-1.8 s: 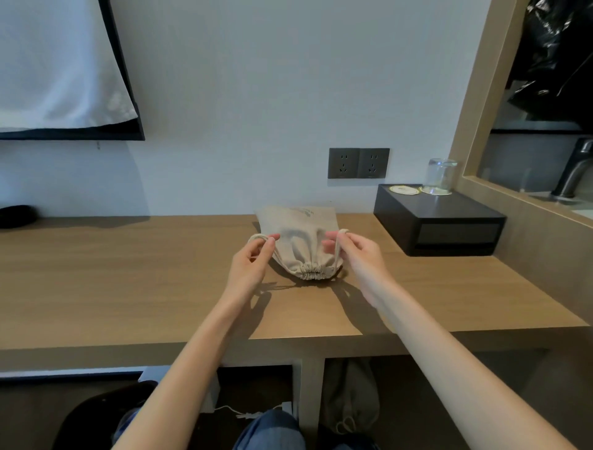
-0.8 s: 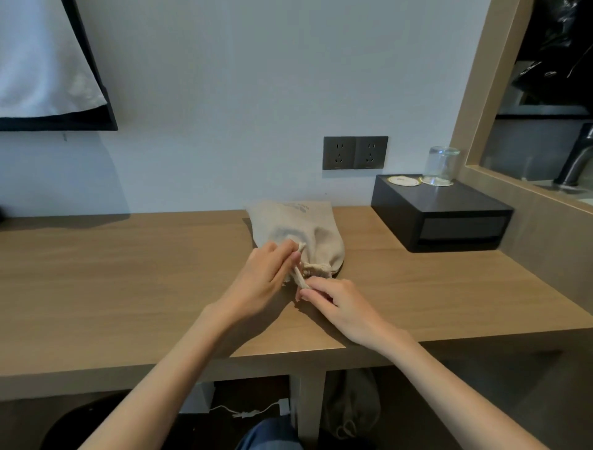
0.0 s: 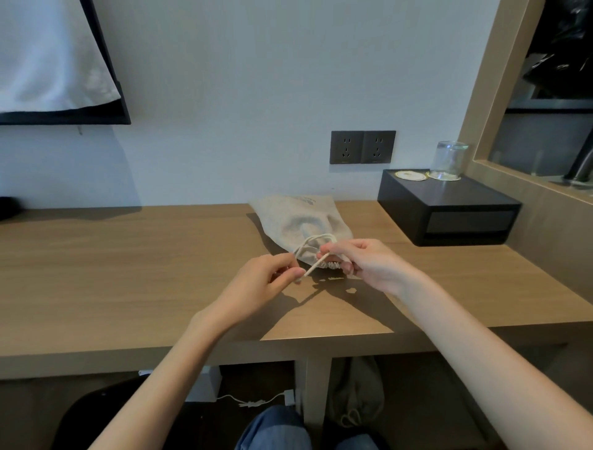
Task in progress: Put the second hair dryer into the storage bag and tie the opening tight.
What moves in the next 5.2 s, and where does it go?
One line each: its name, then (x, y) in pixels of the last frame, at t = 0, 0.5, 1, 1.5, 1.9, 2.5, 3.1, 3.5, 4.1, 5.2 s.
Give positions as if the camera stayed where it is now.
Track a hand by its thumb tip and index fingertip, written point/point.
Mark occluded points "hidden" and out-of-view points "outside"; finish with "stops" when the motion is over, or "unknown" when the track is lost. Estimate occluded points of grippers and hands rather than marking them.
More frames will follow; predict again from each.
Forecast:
left hand: (303, 271)/(300, 285) (306, 229)/(321, 226) (321, 253)/(326, 250) (293, 257)/(293, 259) (314, 253)/(314, 247) (339, 263)/(330, 248) (334, 258)/(325, 252) (336, 260)/(327, 253) (334, 253)/(335, 252) (319, 247)/(318, 254)
right hand: (321, 247)/(317, 256) (333, 254)/(327, 253) (332, 252)/(327, 242) (369, 243)/(361, 261) (374, 225)/(364, 223) (353, 269)/(352, 269) (345, 270)/(348, 273) (385, 275)/(394, 284) (349, 264)/(350, 259) (364, 253)/(360, 266)

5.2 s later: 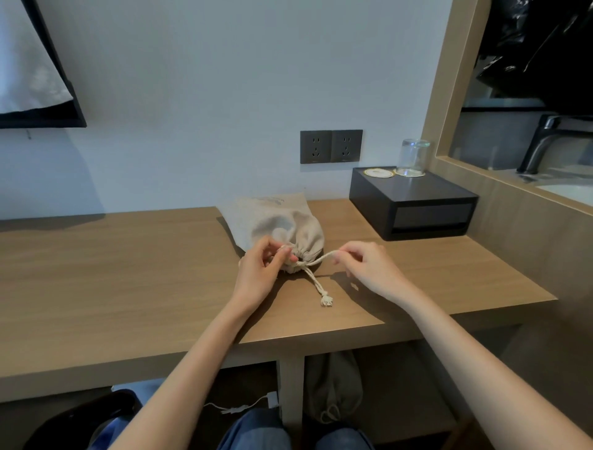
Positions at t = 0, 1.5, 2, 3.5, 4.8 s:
left hand: (288, 247)/(288, 254) (251, 240)/(254, 240) (279, 258)/(282, 261) (291, 251)/(292, 251) (283, 248)/(275, 269)
right hand: (332, 250)/(329, 264) (281, 261)/(281, 240) (296, 241)/(292, 246) (324, 259)/(325, 260) (319, 248)/(322, 262)

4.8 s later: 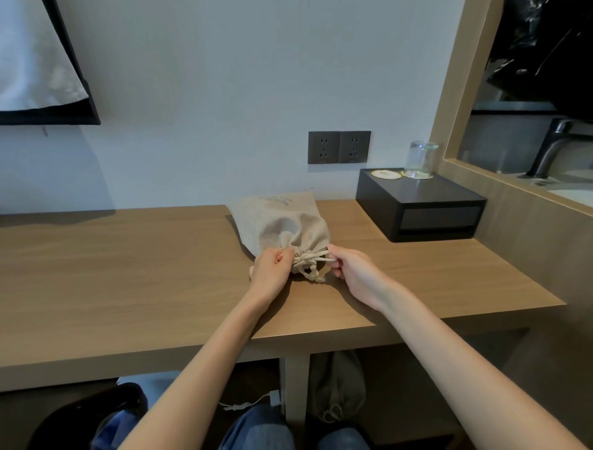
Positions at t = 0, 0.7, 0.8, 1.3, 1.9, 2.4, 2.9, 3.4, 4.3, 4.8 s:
beige drawstring storage bag: (282, 228) (282, 230) (284, 230) (284, 230) (292, 240) (365, 282) (495, 444) outside (413, 410) (397, 391)
left hand: (291, 246)/(283, 267) (279, 243)/(273, 252) (263, 233)/(255, 226) (268, 204)/(244, 196) (280, 211)/(258, 196) (354, 253)/(313, 212) (478, 402)/(427, 333) outside/(457, 395) (403, 396)/(383, 370) (381, 389)/(370, 367)
right hand: (327, 248)/(329, 261) (333, 243)/(333, 250) (337, 232)/(337, 233) (298, 205)/(311, 201) (300, 220)/(313, 209) (378, 254)/(391, 226) (505, 405)/(514, 357) (499, 443)/(522, 418) (418, 411)/(426, 384) (411, 393)/(416, 379)

